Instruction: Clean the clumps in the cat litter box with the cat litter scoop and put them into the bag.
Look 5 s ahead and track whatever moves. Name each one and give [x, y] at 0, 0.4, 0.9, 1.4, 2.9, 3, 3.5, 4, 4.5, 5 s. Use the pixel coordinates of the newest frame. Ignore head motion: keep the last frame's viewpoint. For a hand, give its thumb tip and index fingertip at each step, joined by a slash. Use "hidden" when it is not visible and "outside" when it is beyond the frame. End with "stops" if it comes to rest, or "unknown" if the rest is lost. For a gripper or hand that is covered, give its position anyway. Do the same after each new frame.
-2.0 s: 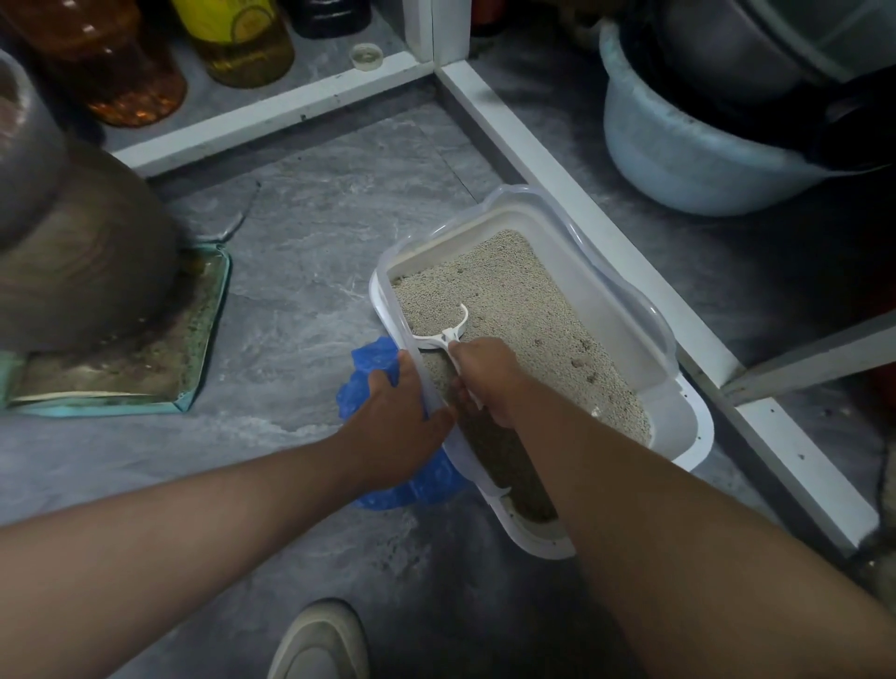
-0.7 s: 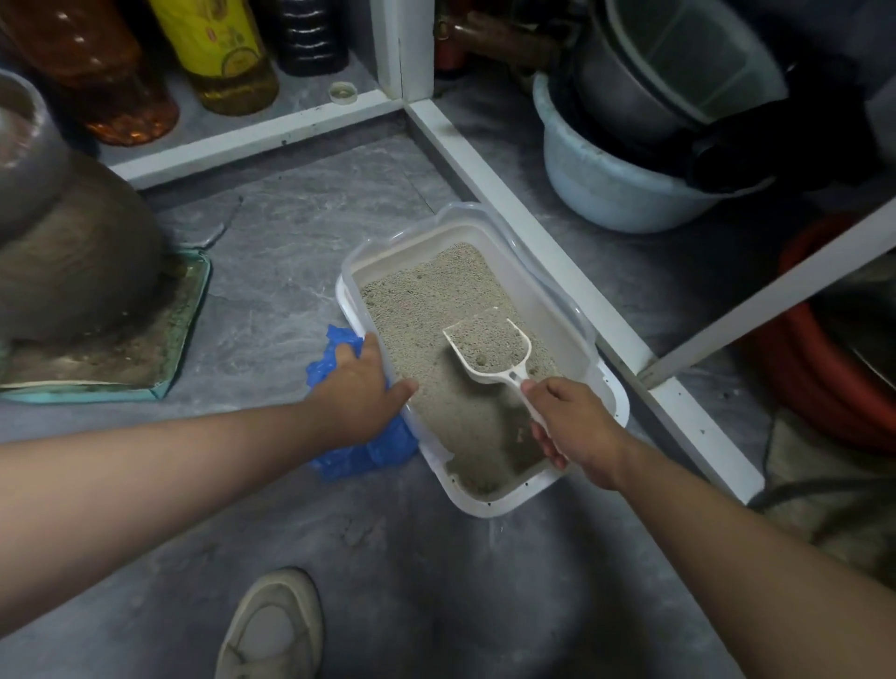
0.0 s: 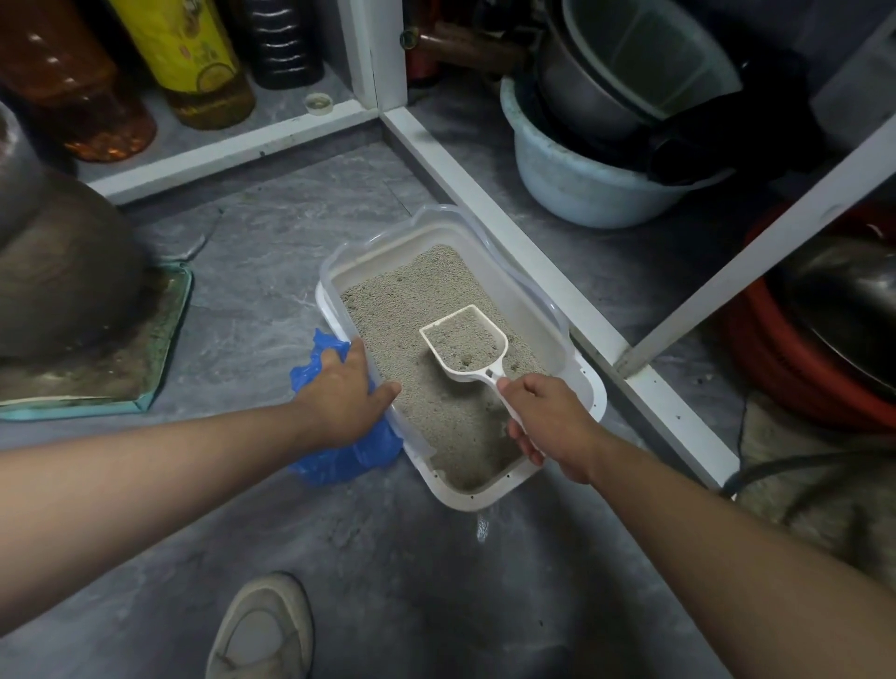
white slotted litter scoop: [475, 353] [473, 355] [473, 352] [471, 356] [456, 351] [454, 354] [345, 401] [333, 443] [331, 449] [324, 452]
blue plastic bag: [343, 424] [344, 423] [332, 416] [326, 424] [318, 426] [317, 426] [291, 428] [263, 443] [269, 463] [271, 464]
left hand: [400, 380]/[354, 332] [401, 379]/[357, 332] [322, 398]/[324, 346] [314, 405]/[314, 347] [295, 419]/[302, 375] [296, 419]/[302, 374] [264, 423]/[270, 378] [230, 435]/[241, 391] [253, 476]/[255, 399] [256, 480]/[259, 398]
right hand: [500, 379]/[505, 407] [501, 377]/[505, 407] [499, 375]/[502, 402] [497, 378]/[500, 405] [483, 379]/[487, 403] [481, 381]/[485, 406] [380, 443]/[381, 453] [352, 483]/[351, 493] [351, 490]/[362, 495] [345, 483]/[355, 482]

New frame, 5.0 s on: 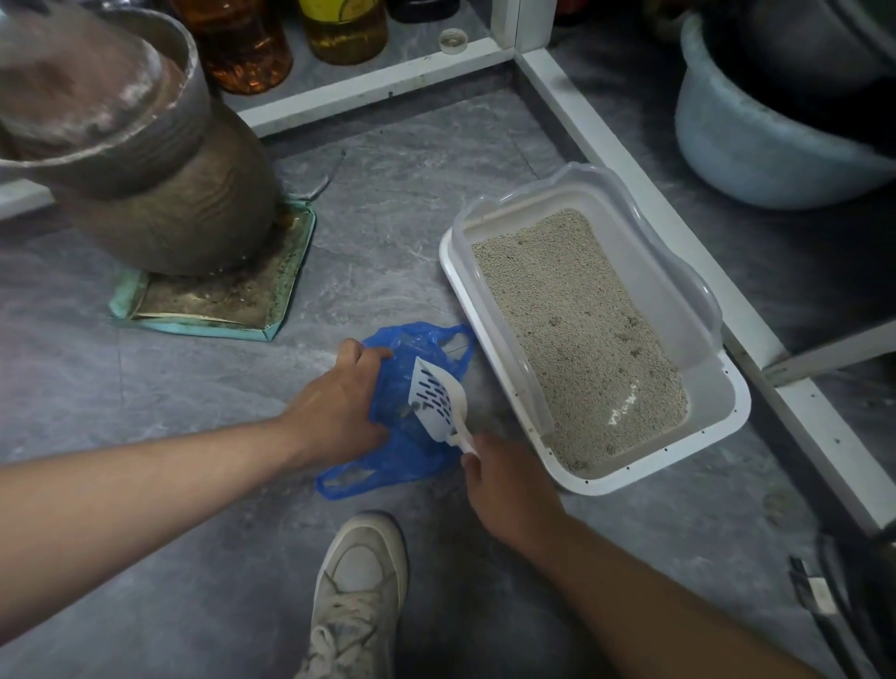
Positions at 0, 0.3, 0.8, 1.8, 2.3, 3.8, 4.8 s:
white slotted litter scoop: [444, 412] [444, 405] [450, 406] [661, 328] [626, 335] [645, 425] [626, 419]
blue plastic bag: [396, 414] [396, 417] [401, 415] [427, 406] stops
left hand: [383, 427]/[389, 348] [385, 430]/[389, 349] [388, 429]/[393, 350] [450, 388]/[442, 336] [454, 395]/[444, 339] [445, 411]/[434, 349] [448, 403]/[434, 347]
right hand: [464, 445]/[471, 446] [466, 450]/[470, 443] [475, 466]/[481, 461] [701, 369]/[697, 364] [652, 390]/[648, 356] [669, 390]/[679, 418] [667, 440]/[661, 458]

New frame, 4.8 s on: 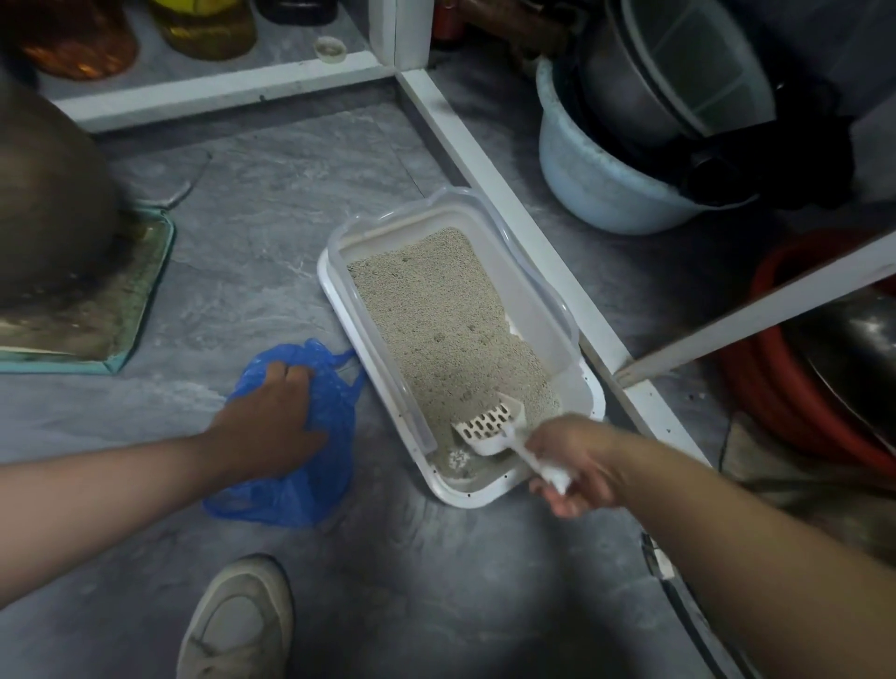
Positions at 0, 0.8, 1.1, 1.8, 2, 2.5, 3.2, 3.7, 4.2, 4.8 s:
white slotted litter scoop: [498, 431] [476, 393] [469, 386] [429, 330] [418, 319] [397, 320] [384, 297] [387, 303] [450, 313] [466, 336]
blue plastic bag: [302, 442] [309, 445] [319, 434] [326, 425] [321, 425] [323, 420] [319, 422] [321, 425] [325, 419] [328, 431]
left hand: [326, 431]/[311, 372] [366, 385]/[321, 389] [401, 339]/[343, 381] [408, 353]/[355, 368] [399, 358]/[354, 353] [396, 361]/[365, 341] [392, 360]/[367, 340] [391, 361]/[363, 337] [393, 356]/[348, 336] [351, 386]/[333, 348]
right hand: [533, 448]/[529, 465] [505, 416]/[495, 431] [495, 401]/[489, 421] [451, 342]/[450, 364] [438, 331]/[437, 354] [414, 330]/[415, 353] [398, 308]/[399, 342] [405, 320]/[409, 352] [473, 338]/[480, 370] [491, 362]/[498, 398]

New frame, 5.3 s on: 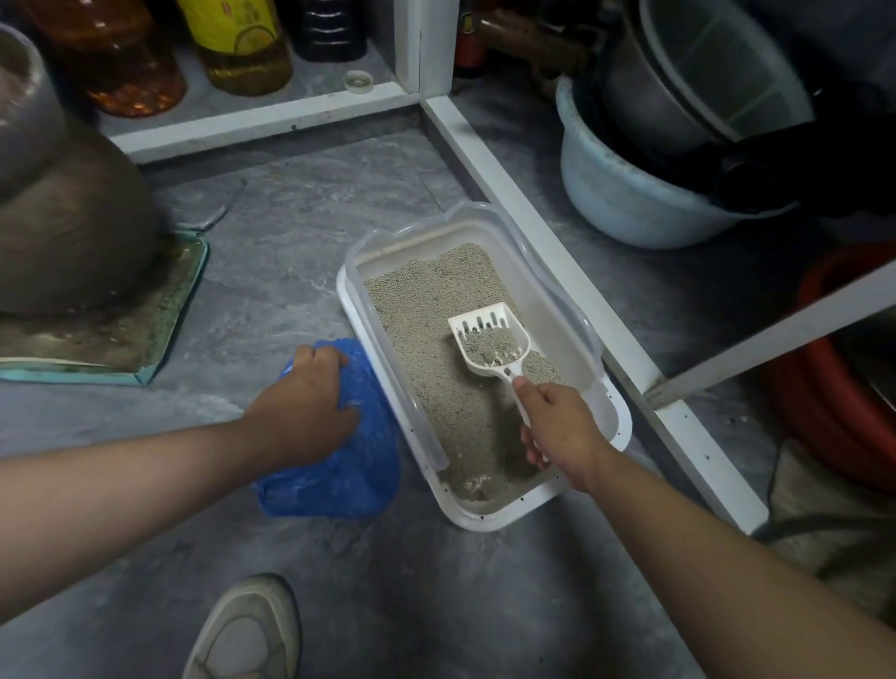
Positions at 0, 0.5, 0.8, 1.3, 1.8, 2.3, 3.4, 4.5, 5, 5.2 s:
white slotted litter scoop: [496, 350] [496, 350] [494, 349] [471, 326] [346, 407] [344, 423] [364, 435] [567, 357] [557, 384] [548, 393]
blue plastic bag: [339, 442] [338, 442] [338, 443] [333, 443] [288, 444] [293, 446] [307, 448] [319, 456] [325, 449] [328, 449]
left hand: [356, 406]/[344, 361] [352, 414]/[342, 365] [352, 418]/[340, 365] [325, 433]/[318, 376] [248, 433]/[262, 387] [260, 440]/[276, 387] [275, 442]/[286, 386] [381, 391]/[341, 380] [409, 380]/[349, 369] [412, 379]/[358, 368]
right hand: [516, 377]/[523, 416] [520, 377]/[524, 414] [516, 377]/[519, 415] [500, 363]/[502, 403] [381, 461]/[386, 472] [371, 476]/[374, 458] [398, 487]/[393, 472] [600, 387]/[605, 392] [600, 404]/[599, 393] [591, 410]/[591, 392]

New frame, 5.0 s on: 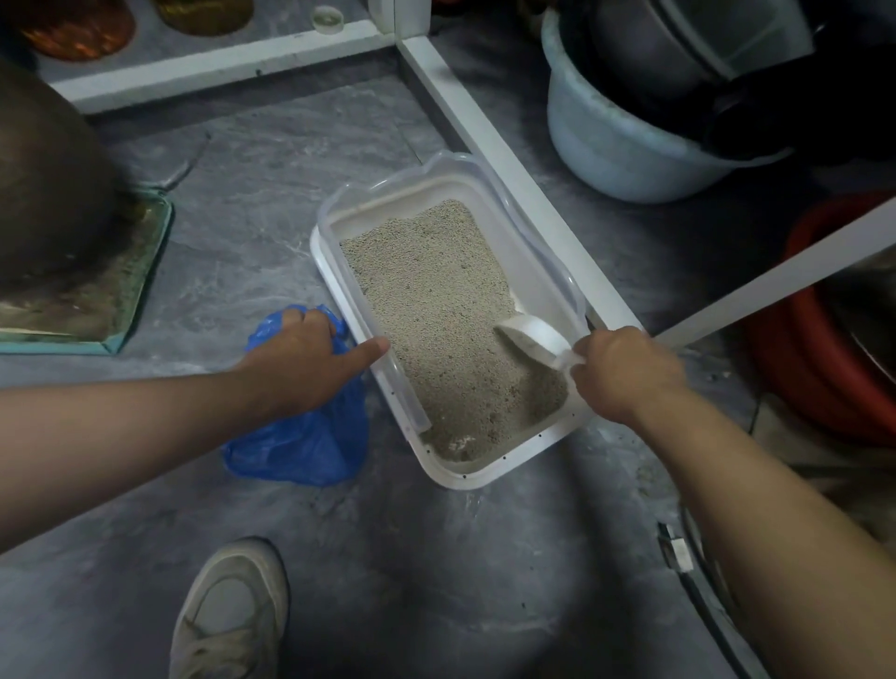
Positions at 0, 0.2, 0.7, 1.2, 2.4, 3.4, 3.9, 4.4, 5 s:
white slotted litter scoop: [540, 343] [531, 352] [533, 356] [493, 331] [461, 423] [402, 331] [383, 299] [379, 285] [378, 271]
blue plastic bag: [302, 413] [306, 413] [305, 408] [306, 407] [297, 412] [303, 405] [297, 397] [291, 395] [290, 400]
left hand: [387, 341]/[326, 332] [390, 341]/[335, 331] [385, 344]/[336, 332] [383, 347]/[334, 327] [371, 351]/[323, 331] [373, 346]/[347, 326] [371, 344]/[344, 335] stops
right hand: [583, 362]/[582, 352] [574, 368]/[574, 350] [575, 364]/[577, 351] [544, 354]/[532, 337] [489, 425]/[498, 453] [420, 343]/[423, 367] [397, 312]/[396, 334] [393, 301]/[391, 329] [396, 292]/[391, 317]

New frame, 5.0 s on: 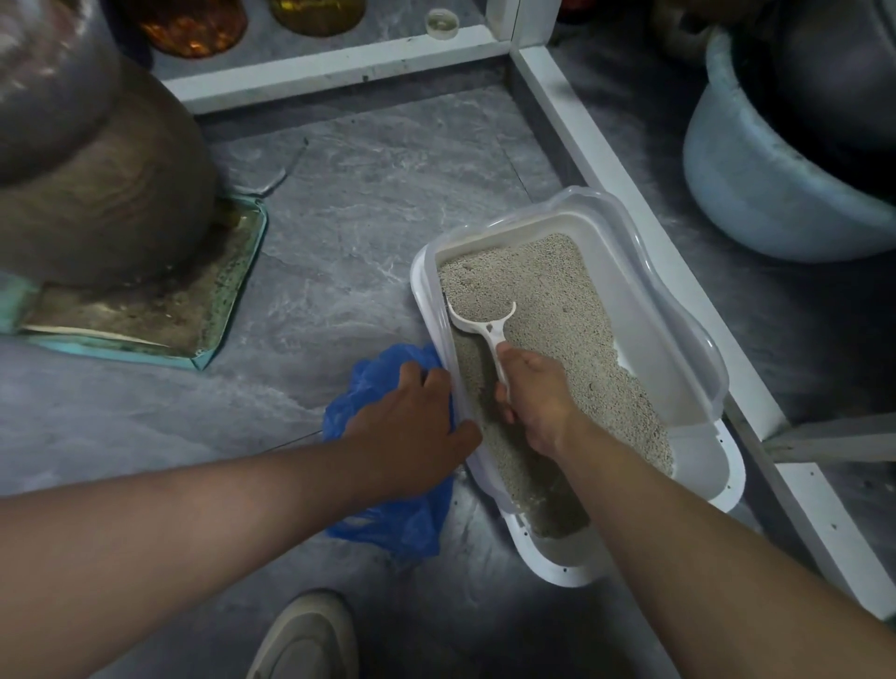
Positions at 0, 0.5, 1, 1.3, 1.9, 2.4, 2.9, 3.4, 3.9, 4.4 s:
white slotted litter scoop: [486, 319] [480, 322] [484, 320] [488, 317] [467, 326] [503, 319] [532, 329] [558, 330] [553, 335] [572, 345]
blue plastic bag: [392, 469] [392, 467] [392, 468] [392, 469] [393, 471] [395, 472] [400, 473] [403, 481] [399, 490] [401, 494]
left hand: [479, 418]/[447, 399] [480, 418]/[447, 401] [480, 419]/[447, 403] [479, 419]/[449, 400] [474, 423]/[444, 408] [463, 424]/[433, 413] [467, 414]/[431, 396] [472, 418]/[423, 388] [467, 429]/[421, 395] [467, 439]/[423, 399]
right hand: [503, 344]/[495, 373] [497, 351]/[491, 381] [503, 350]/[495, 381] [512, 355]/[514, 383] [492, 361]/[488, 394] [532, 365]/[514, 368] [560, 378]/[542, 384] [587, 381]/[569, 390] [589, 389]/[569, 398] [606, 399]/[586, 410]

